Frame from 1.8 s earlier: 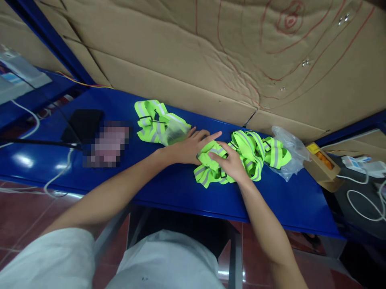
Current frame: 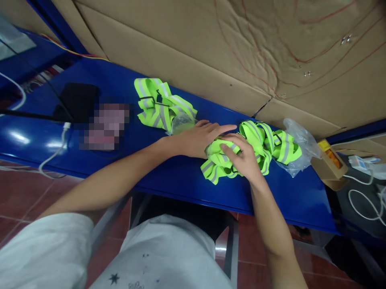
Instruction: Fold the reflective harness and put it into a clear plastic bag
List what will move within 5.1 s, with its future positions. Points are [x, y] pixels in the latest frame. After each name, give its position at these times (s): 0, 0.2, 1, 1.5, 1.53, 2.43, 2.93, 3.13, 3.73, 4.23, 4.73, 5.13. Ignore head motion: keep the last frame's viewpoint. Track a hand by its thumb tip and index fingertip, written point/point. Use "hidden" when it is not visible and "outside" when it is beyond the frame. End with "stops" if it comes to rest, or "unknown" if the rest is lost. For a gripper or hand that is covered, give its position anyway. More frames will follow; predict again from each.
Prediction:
clear plastic zip bag: [186, 125] [186, 127] [187, 127] [187, 130] [187, 130] [188, 141] [199, 150] [195, 153] [203, 146] [202, 147] [201, 152] [201, 157]
folded neon reflective harness: [222, 148] [222, 149] [228, 146] [227, 145] [227, 145] [206, 152] [193, 156] [190, 159] [201, 152] [199, 153] [199, 160] [199, 164]
left hand: [215, 151]/[233, 127] [215, 149]/[235, 131] [214, 145]/[237, 129] [217, 146]/[239, 130] [218, 146]/[238, 128] [237, 163]/[262, 135] [218, 142]/[221, 138] [214, 135]/[219, 137] [207, 115]/[217, 125] [208, 116]/[220, 123] [213, 121]/[223, 129] [215, 126]/[224, 135]
right hand: [222, 145]/[220, 141] [222, 145]/[221, 140] [222, 143]/[234, 131] [222, 142]/[227, 132] [223, 142]/[227, 131] unknown

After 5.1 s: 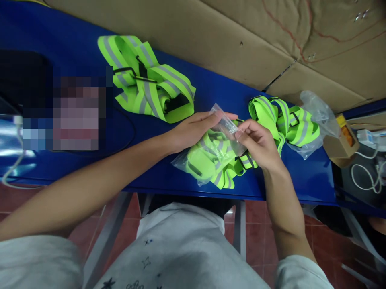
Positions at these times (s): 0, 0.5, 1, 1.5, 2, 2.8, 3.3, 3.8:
clear plastic zip bag: [208, 149] [208, 155] [207, 157] [206, 162] [205, 165] [204, 165] [205, 137] [194, 93]
folded neon reflective harness: [207, 157] [206, 162] [204, 164] [203, 167] [202, 169] [201, 168] [200, 145] [195, 103]
left hand: [227, 110]/[235, 120] [233, 118]/[238, 128] [234, 127]/[224, 133] [229, 124]/[214, 139] [228, 131]/[211, 141] [231, 126]/[207, 137] [221, 95]/[212, 117] unknown
right hand: [234, 133]/[236, 137] [231, 134]/[235, 139] [228, 136]/[233, 139] [226, 135]/[230, 138] [223, 141]/[228, 143] [225, 143]/[237, 150] [232, 134]/[244, 145] [257, 118]/[250, 125]

